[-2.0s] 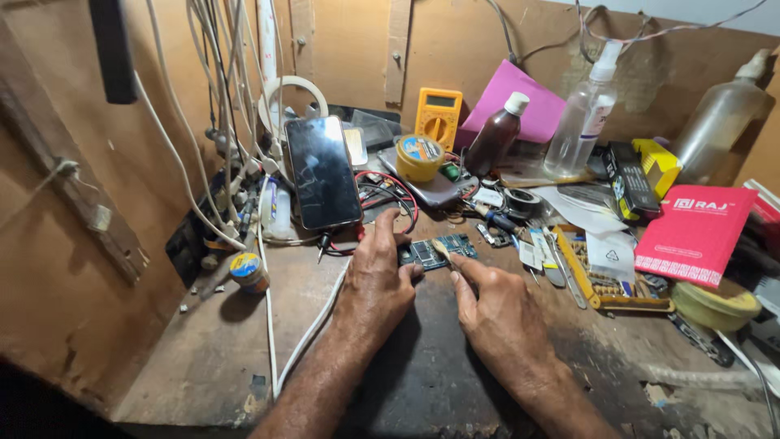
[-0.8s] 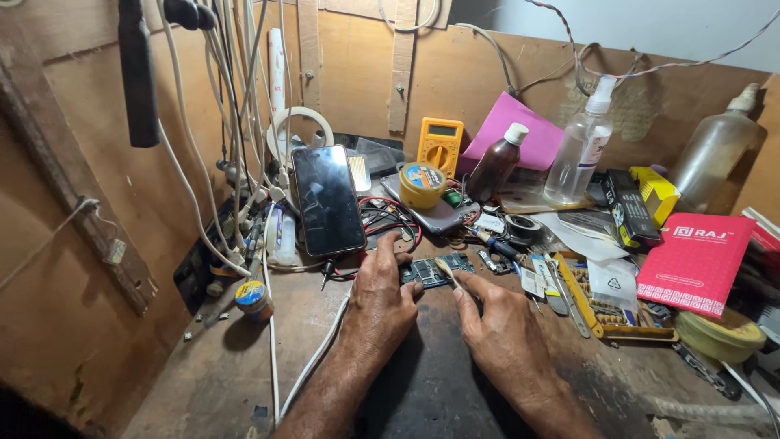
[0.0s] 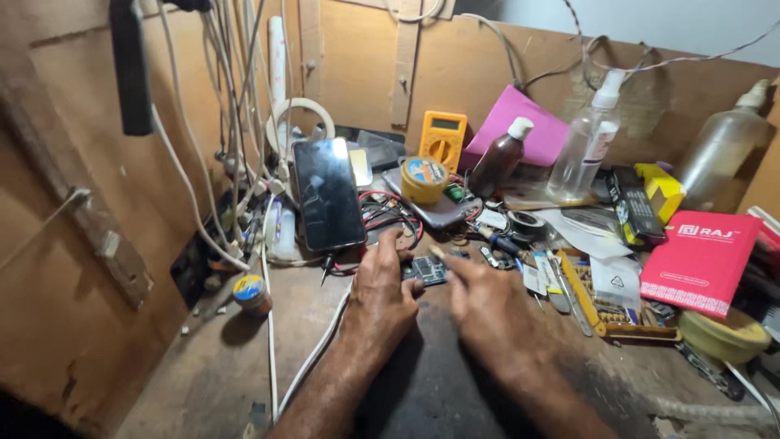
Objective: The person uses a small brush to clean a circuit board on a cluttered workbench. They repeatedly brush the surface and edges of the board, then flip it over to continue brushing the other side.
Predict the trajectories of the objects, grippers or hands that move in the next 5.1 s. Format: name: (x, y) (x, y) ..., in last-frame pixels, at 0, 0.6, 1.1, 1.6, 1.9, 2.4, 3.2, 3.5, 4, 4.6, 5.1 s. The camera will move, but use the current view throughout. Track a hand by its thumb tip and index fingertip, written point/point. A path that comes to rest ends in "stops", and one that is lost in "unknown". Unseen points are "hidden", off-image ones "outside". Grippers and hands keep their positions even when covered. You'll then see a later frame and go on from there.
green and white toothbrush: (444, 260) (436, 264) (445, 275) (435, 281) (441, 287) (446, 304) (470, 290) (452, 283) (471, 297) (473, 305) (476, 305)
right hand: (448, 285)/(443, 266) (441, 279)/(439, 261) (442, 285)/(439, 269) (443, 290)/(437, 274) (452, 303)/(444, 282) (452, 306)/(446, 284) (474, 301)/(475, 277) (455, 298)/(454, 279) (474, 301)/(476, 281) (466, 306)/(469, 280) (464, 302)/(476, 282)

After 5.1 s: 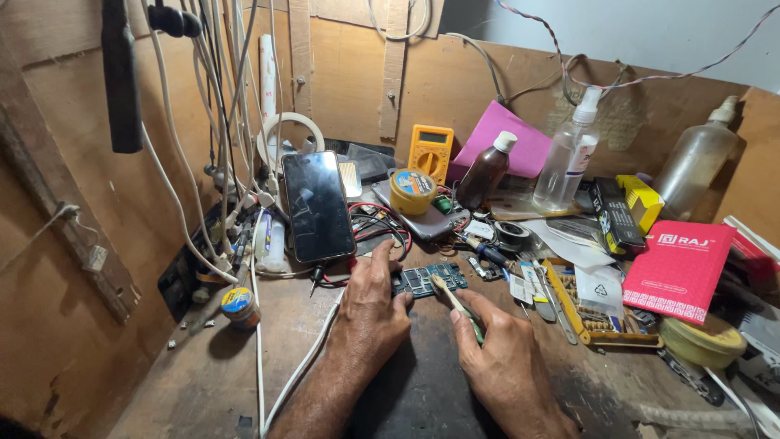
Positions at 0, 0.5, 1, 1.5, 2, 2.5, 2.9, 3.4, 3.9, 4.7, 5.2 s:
green and white toothbrush: (463, 312) (467, 310) (467, 310) (456, 307) (440, 270) (499, 287) (495, 287) (512, 288) (502, 293) (490, 292) (506, 281)
left hand: (406, 298)/(386, 241) (414, 296)/(388, 238) (411, 301)/(392, 244) (413, 296)/(391, 243) (410, 296)/(393, 246) (418, 298)/(401, 242) (420, 298)/(400, 239) (419, 297)/(396, 243) (418, 297)/(397, 248) (419, 297)/(398, 248) (424, 301)/(402, 249)
right hand: (452, 310)/(464, 289) (455, 309)/(471, 293) (456, 309)/(470, 293) (447, 313)/(447, 286) (435, 295)/(427, 267) (497, 290)/(497, 268) (490, 292)/(491, 272) (503, 292)/(501, 276) (496, 299)/(491, 284) (489, 301)/(488, 285) (500, 290)/(510, 287)

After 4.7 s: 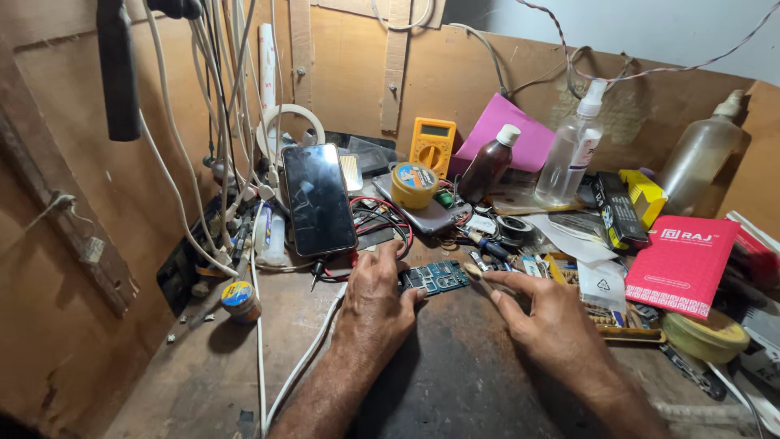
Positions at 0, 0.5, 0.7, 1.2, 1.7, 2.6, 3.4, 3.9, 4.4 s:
blue-green phone circuit board: (433, 278) (433, 277) (432, 276) (430, 276) (425, 273) (424, 275) (420, 277) stops
green and white toothbrush: (491, 287) (507, 276) (496, 264) (480, 262) (496, 254) (483, 244) stops
left hand: (420, 291)/(399, 242) (424, 295)/(402, 242) (424, 299)/(406, 239) (422, 298)/(405, 239) (420, 290)/(391, 236) (429, 288)/(418, 253) (421, 284)/(416, 261) (423, 284)/(403, 256) (421, 283)/(407, 253)
right hand: (491, 296)/(490, 280) (501, 285)/(511, 282) (480, 280)/(487, 285) (468, 281)/(468, 276) (474, 267)/(472, 266) (463, 252)/(458, 254) (459, 254)/(456, 260) (467, 258)/(467, 266) (464, 267)/(474, 268)

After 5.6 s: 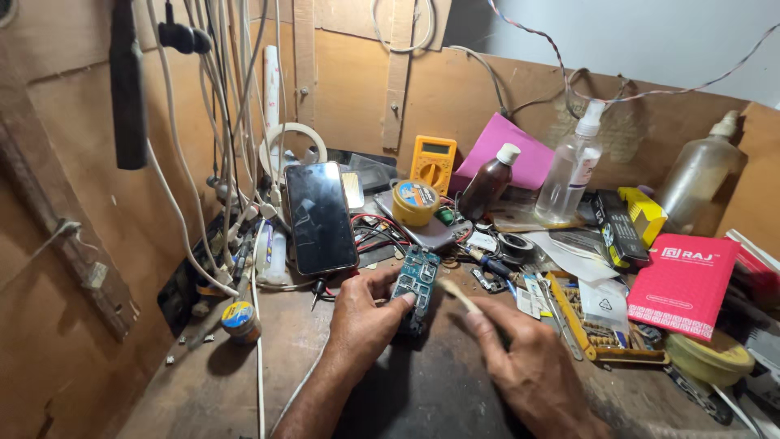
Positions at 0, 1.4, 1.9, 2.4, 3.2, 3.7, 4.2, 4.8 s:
blue-green phone circuit board: (413, 290) (423, 280) (431, 287) (443, 309) (453, 277) (457, 275) (460, 262) (448, 268)
green and white toothbrush: (478, 313) (559, 329) stops
left hand: (413, 297)/(411, 272) (415, 308)/(414, 261) (411, 291)/(408, 269) (407, 285)/(407, 271) (410, 251)/(438, 265) (411, 259)/(433, 270) (425, 272)/(434, 273) (429, 271)/(420, 256)
right hand: (468, 316)/(465, 293) (517, 293)/(515, 283) (483, 313)/(478, 306) (470, 295)/(470, 295) (483, 276)/(481, 276) (487, 275)/(483, 273) (491, 270)/(488, 273) (483, 288)/(486, 290)

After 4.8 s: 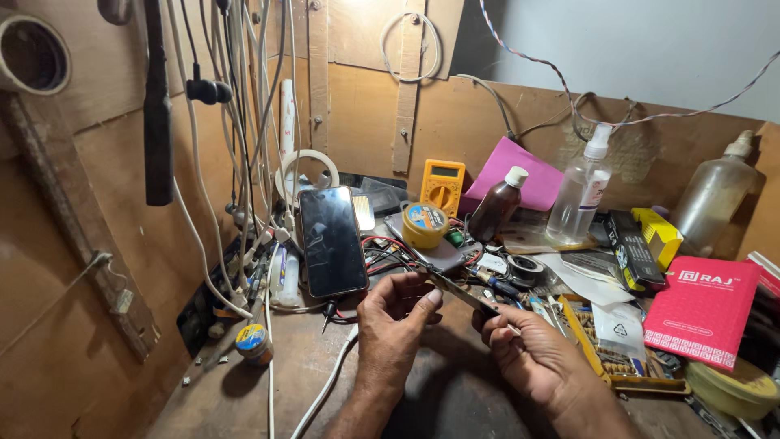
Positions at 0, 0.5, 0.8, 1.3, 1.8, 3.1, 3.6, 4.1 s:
blue-green phone circuit board: (457, 290) (458, 298) (457, 298) (456, 294) (439, 303) (449, 315) (443, 316) (438, 319)
small metal shield cover: hidden hidden hidden hidden (494, 320) hidden (496, 305) (468, 306)
left hand: (437, 293)/(428, 279) (437, 299)/(431, 301) (435, 299)/(434, 301) (433, 296)/(433, 286) (430, 294)/(436, 294) (427, 283)/(426, 274) (413, 286)/(413, 283) (413, 289)/(413, 287)
right hand: (493, 310)/(497, 312) (493, 313)/(492, 316) (492, 311)/(491, 316) (487, 305)/(487, 313) (468, 303)/(470, 306) (451, 296)/(453, 305) (487, 291)/(479, 285) (462, 298)/(461, 284)

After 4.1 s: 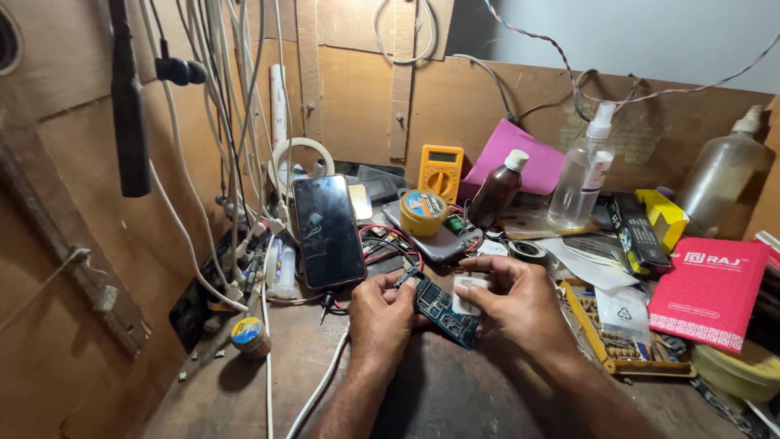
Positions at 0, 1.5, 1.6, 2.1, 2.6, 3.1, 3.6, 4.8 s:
small metal shield cover: (469, 295) (446, 304) (443, 301) (436, 300) (433, 300) (433, 300) (431, 306) (434, 300)
right hand: (463, 287)/(462, 272) (437, 325)/(446, 290) (435, 322)/(446, 286) (424, 325)/(436, 282) (425, 322)/(439, 281) (432, 340)/(424, 307) (434, 336)/(439, 295) (428, 341)/(427, 306)

